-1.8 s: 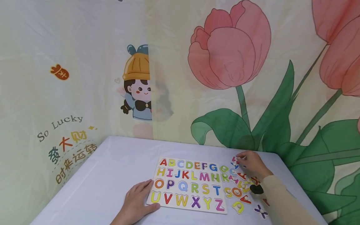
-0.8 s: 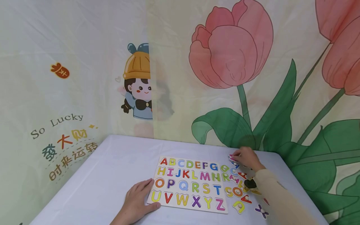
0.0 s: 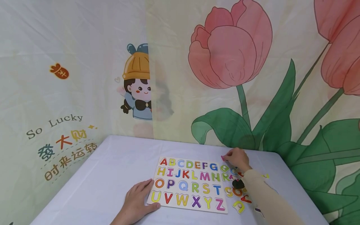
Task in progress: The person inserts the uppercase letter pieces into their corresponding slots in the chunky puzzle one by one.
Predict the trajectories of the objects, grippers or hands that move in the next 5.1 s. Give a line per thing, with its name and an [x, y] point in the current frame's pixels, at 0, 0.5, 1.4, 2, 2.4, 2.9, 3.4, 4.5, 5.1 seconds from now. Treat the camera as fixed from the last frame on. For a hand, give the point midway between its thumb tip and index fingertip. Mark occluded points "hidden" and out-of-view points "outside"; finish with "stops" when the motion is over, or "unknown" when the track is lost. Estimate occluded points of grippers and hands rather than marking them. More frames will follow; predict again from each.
pink letter M piece: [224, 157] [225, 158] [221, 158] [209, 169] [206, 175] stops
right hand: [225, 159] [224, 157] [220, 158] [209, 170] [204, 175] [202, 176] [202, 176] [226, 192] [227, 193]

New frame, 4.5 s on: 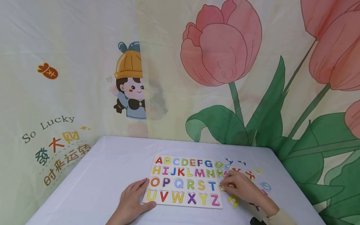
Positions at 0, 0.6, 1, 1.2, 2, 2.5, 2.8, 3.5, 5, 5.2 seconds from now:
yellow letter S piece: [223, 187] [223, 187] [223, 187] [223, 186] [223, 186] [221, 186] [213, 185] [200, 185] stops
right hand: [220, 188] [221, 189] [222, 189] [222, 188] [221, 188] [218, 186] [212, 185] [198, 186] [218, 164] [217, 165]

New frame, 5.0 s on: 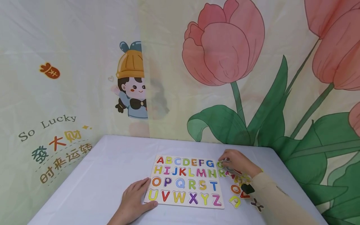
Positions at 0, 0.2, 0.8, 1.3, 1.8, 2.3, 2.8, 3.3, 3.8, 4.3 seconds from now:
green letter D piece: [220, 164] [220, 164] [220, 162] [219, 159] [219, 159] [220, 159] [219, 159] [217, 158] [204, 159] [189, 159]
right hand: [220, 164] [218, 165] [219, 162] [219, 159] [219, 160] [219, 159] [218, 160] [217, 157] [203, 158] [189, 159]

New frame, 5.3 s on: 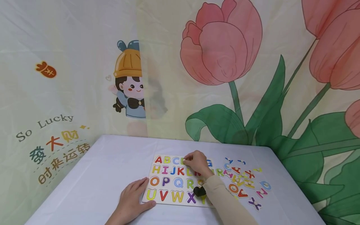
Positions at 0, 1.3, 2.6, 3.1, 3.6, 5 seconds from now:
green letter R piece: [219, 173] [219, 171] [207, 176] [190, 182] stops
right hand: [182, 161] [216, 169] [205, 176] [188, 181] [187, 183] [221, 171]

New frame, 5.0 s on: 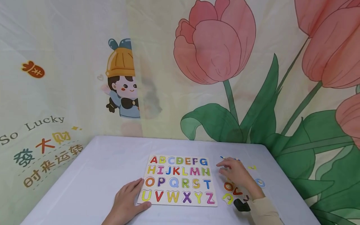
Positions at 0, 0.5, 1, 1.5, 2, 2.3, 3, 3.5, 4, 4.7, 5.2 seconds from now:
pink letter I piece: hidden [222, 171] [222, 171] [212, 166] [183, 167] [169, 168] [160, 170] stops
right hand: [216, 169] [222, 171] [222, 172] [210, 166] [182, 167] [168, 168] [158, 170] [157, 171] [159, 170] [209, 161] [222, 166]

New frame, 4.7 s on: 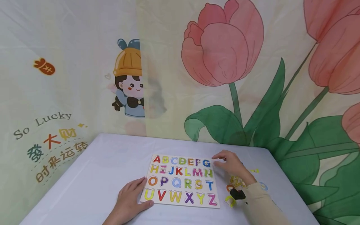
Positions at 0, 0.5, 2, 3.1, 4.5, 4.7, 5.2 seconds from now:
light blue letter C piece: [226, 167] [226, 167] [194, 159] [173, 161] stops
right hand: [212, 162] [225, 168] [193, 160] [172, 161] [194, 160] [211, 161] [234, 170]

